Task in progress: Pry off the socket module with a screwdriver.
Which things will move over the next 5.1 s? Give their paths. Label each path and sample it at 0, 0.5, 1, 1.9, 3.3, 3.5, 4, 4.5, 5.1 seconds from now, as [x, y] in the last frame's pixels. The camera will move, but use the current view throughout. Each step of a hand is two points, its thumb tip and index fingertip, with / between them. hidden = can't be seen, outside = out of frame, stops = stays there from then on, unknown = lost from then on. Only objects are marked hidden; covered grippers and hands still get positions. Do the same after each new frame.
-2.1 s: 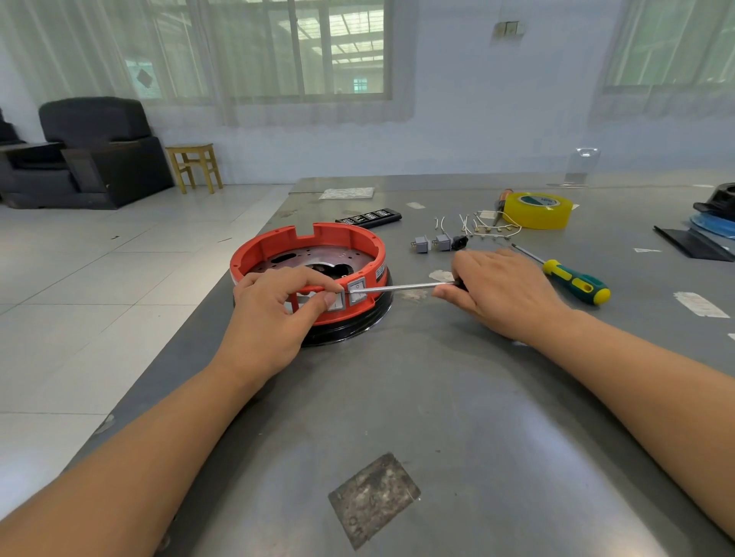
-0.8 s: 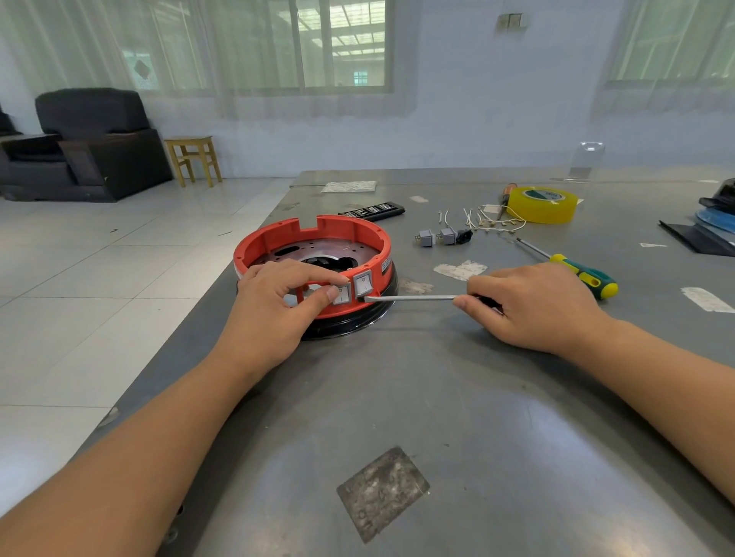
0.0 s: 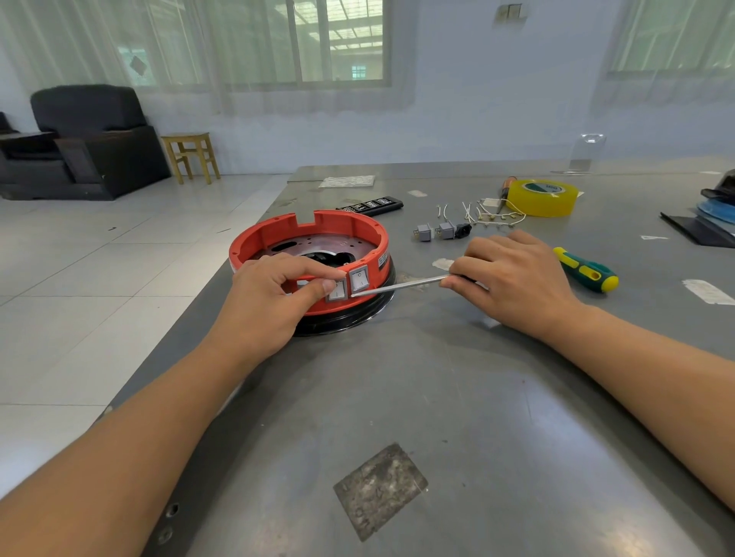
teal and black flathead screwdriver: [450, 277] [443, 280] [427, 276] [432, 317] [408, 333] stops
small gray socket module: [338, 289] [338, 289] [338, 289] [338, 289] [368, 281] [420, 244] [400, 226] [413, 231] [412, 230]
left hand: [331, 278]/[342, 267] [331, 279]/[342, 268] [334, 280]/[345, 268] [331, 279]/[341, 264] [305, 249]/[325, 248] [326, 264]/[338, 267] [327, 262]/[333, 272] [328, 262]/[332, 272] [326, 265]/[334, 257]
right hand: [446, 272]/[460, 271] [427, 278]/[451, 285] [413, 273]/[431, 268] [412, 326]/[433, 310] [362, 295]/[379, 276] [412, 251]/[430, 246] [394, 221]/[404, 221] [408, 226]/[420, 229] [435, 242]/[434, 250]

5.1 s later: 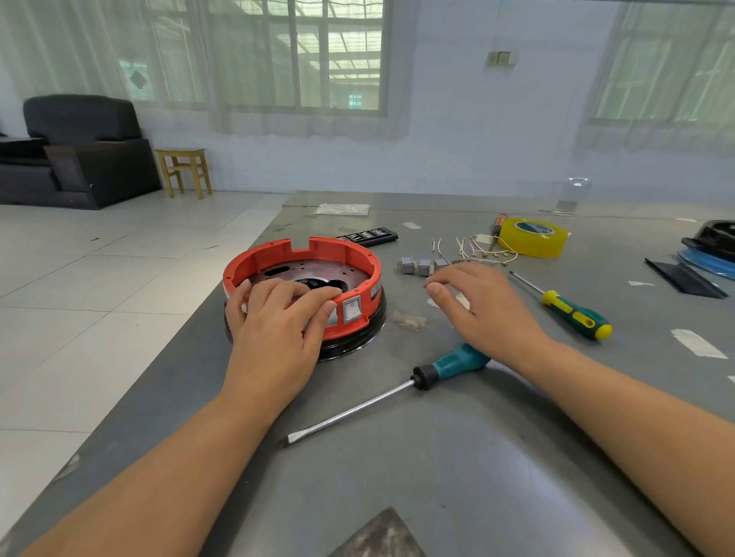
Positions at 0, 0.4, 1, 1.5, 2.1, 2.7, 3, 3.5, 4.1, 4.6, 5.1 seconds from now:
teal and black flathead screwdriver: [410, 382] [406, 408] [409, 372] [430, 334] [439, 327] [436, 323] [428, 316] [417, 300] [422, 314] [433, 330] [429, 323]
left hand: [322, 303]/[330, 294] [305, 311]/[316, 305] [323, 309]/[324, 301] [312, 308]/[323, 300] [312, 311]/[325, 293] [309, 308]/[324, 295] [311, 315]/[325, 297] [312, 317]/[329, 302] [314, 330]/[324, 303] [318, 339]/[327, 310] [317, 336]/[324, 316]
right hand: [434, 284]/[432, 289] [406, 391]/[405, 367] [412, 366]/[406, 361] [433, 333]/[426, 334] [439, 325]/[452, 328] [435, 320]/[448, 328] [422, 309]/[443, 320] [405, 294]/[423, 306] [412, 304]/[431, 319] [412, 327]/[449, 339] [407, 318]/[443, 331]

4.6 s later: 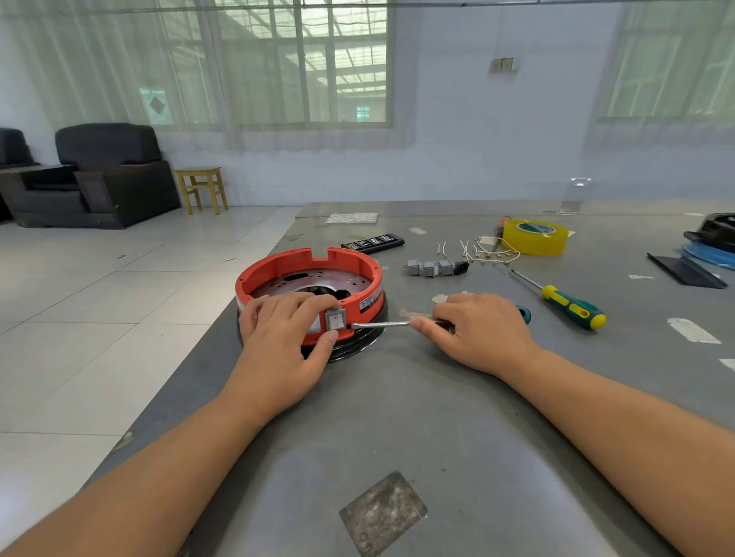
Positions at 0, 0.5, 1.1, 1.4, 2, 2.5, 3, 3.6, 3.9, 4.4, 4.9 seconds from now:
teal and black flathead screwdriver: [434, 323] [430, 316] [425, 308] [426, 309] [415, 302] [414, 301] [409, 294] [447, 300] [420, 345] [396, 381] [377, 373]
left hand: [331, 332]/[338, 306] [330, 330]/[336, 312] [322, 310]/[340, 298] [319, 302]/[342, 297] [321, 303]/[341, 299] [323, 304]/[341, 299] [323, 301]/[339, 298] [323, 306]/[339, 299] [323, 307]/[338, 297] [323, 317]/[338, 296] [300, 310]/[318, 289]
right hand: [415, 320]/[450, 332] [410, 312]/[445, 324] [408, 307]/[443, 314] [406, 311]/[453, 314] [397, 301]/[439, 304] [396, 303]/[432, 302] [391, 299]/[420, 291] [431, 297]/[458, 303] [399, 346]/[426, 342] [374, 390]/[400, 375] [320, 332]/[345, 310]

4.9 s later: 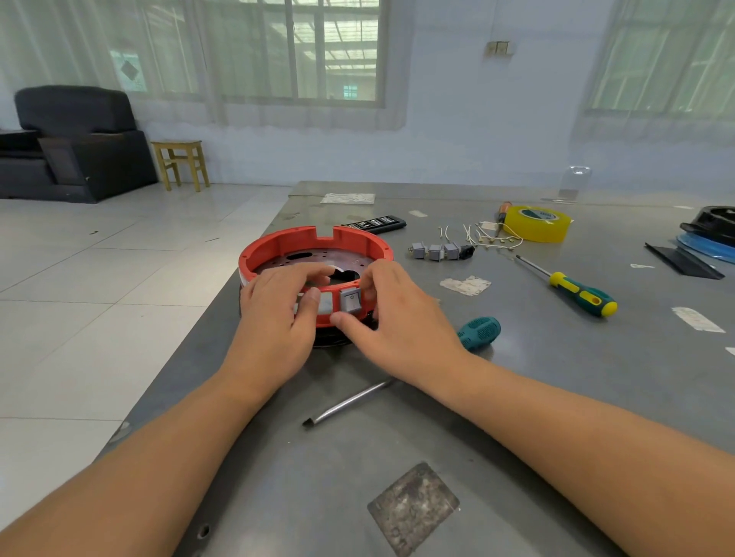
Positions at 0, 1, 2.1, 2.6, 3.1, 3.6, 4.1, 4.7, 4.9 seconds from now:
teal and black flathead screwdriver: [388, 382] [388, 382] [388, 382] [388, 382] [388, 382] [388, 382] [388, 382] [413, 348] [429, 335]
small gray socket module: [350, 300] [355, 300] [366, 307] [400, 276] [436, 245] [397, 245] [402, 248] stops
left hand: [312, 291]/[330, 269] [330, 312]/[348, 279] [353, 312]/[348, 293] [346, 269]/[340, 293] [361, 273]/[337, 295] [358, 273]/[339, 286] [361, 276]/[342, 283] [351, 285]/[336, 277] [341, 294]/[328, 278]
right hand: [334, 315]/[360, 292] [349, 303]/[365, 291] [368, 314]/[360, 283] [402, 281]/[395, 261] [434, 249]/[430, 234] [397, 248]/[396, 237] [398, 245]/[396, 230] [416, 348]/[405, 334] [431, 336]/[423, 329]

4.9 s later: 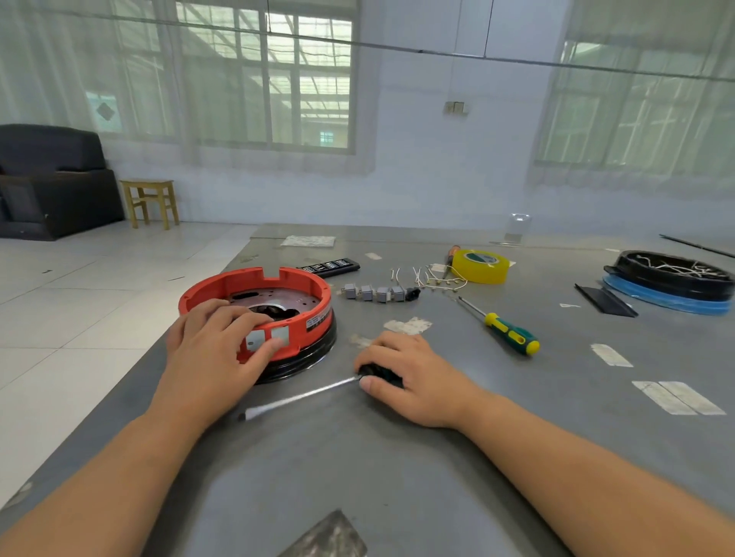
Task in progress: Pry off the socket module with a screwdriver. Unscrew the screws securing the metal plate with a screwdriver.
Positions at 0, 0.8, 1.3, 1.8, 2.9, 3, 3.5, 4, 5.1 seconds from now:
round red and black housing with metal plate: [257, 320] [257, 319] [279, 308] [285, 260] [292, 267] [288, 267] [290, 268] [294, 269] [278, 247]
teal and black flathead screwdriver: [356, 378] [461, 320] [448, 321] [470, 340] stops
green and yellow screwdriver: [501, 326] [501, 326] [501, 326] [501, 326] [501, 326] [501, 326] [494, 320] [492, 318] [328, 361]
left hand: [276, 338]/[267, 322] [273, 340]/[265, 330] [282, 338]/[276, 326] [223, 287]/[229, 297] [284, 348]/[261, 316] [282, 346]/[262, 316] [284, 346]/[262, 315] [287, 342]/[264, 316] [271, 312]/[266, 300]
right hand: [362, 378]/[357, 371] [475, 335]/[472, 327] [449, 331]/[461, 322] [342, 305]/[373, 288] [353, 325]/[344, 322] [351, 315]/[344, 322] [483, 312]/[468, 307] [490, 327]/[482, 322] [322, 353]/[326, 332]

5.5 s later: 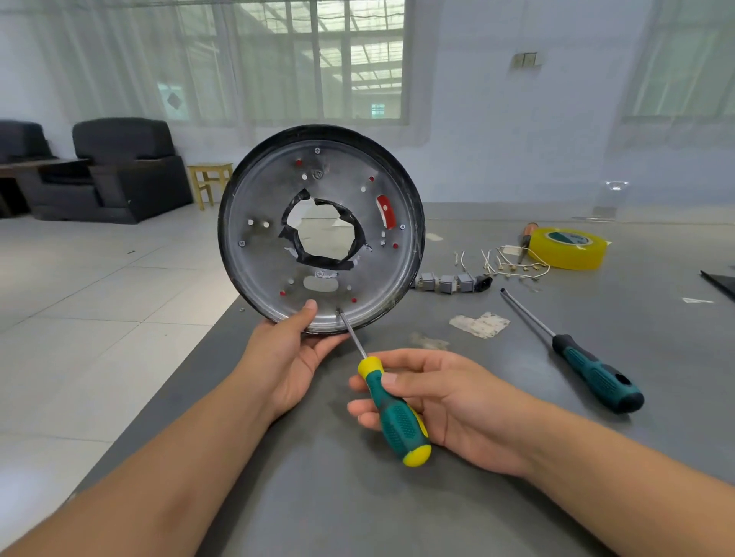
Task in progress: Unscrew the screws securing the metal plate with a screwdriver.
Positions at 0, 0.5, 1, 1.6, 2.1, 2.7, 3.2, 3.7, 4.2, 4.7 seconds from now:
round red and black housing with metal plate: [322, 230] [316, 230] [337, 226] [352, 239] [333, 237] [305, 245] [310, 247] [315, 249] [316, 250] [305, 249]
green and yellow screwdriver: [381, 388] [380, 392] [394, 380] [402, 376] [390, 361] [400, 332] [401, 318] [407, 322] [407, 320] [372, 297]
left hand: [318, 306]/[322, 296] [315, 306]/[317, 297] [318, 307]/[312, 287] [325, 314]/[304, 275] [319, 319]/[292, 288] [312, 325]/[282, 302] [307, 332]/[284, 302] [311, 326]/[291, 304] [303, 310]/[291, 302] [298, 308]/[292, 298]
right hand: [378, 387]/[361, 373] [376, 390]/[358, 376] [386, 365]/[371, 374] [395, 359]/[391, 374] [413, 387]/[405, 372] [415, 297]/[425, 298] [418, 308]/[429, 291] [435, 315]/[429, 280] [431, 278]/[430, 275] [380, 274]/[378, 251]

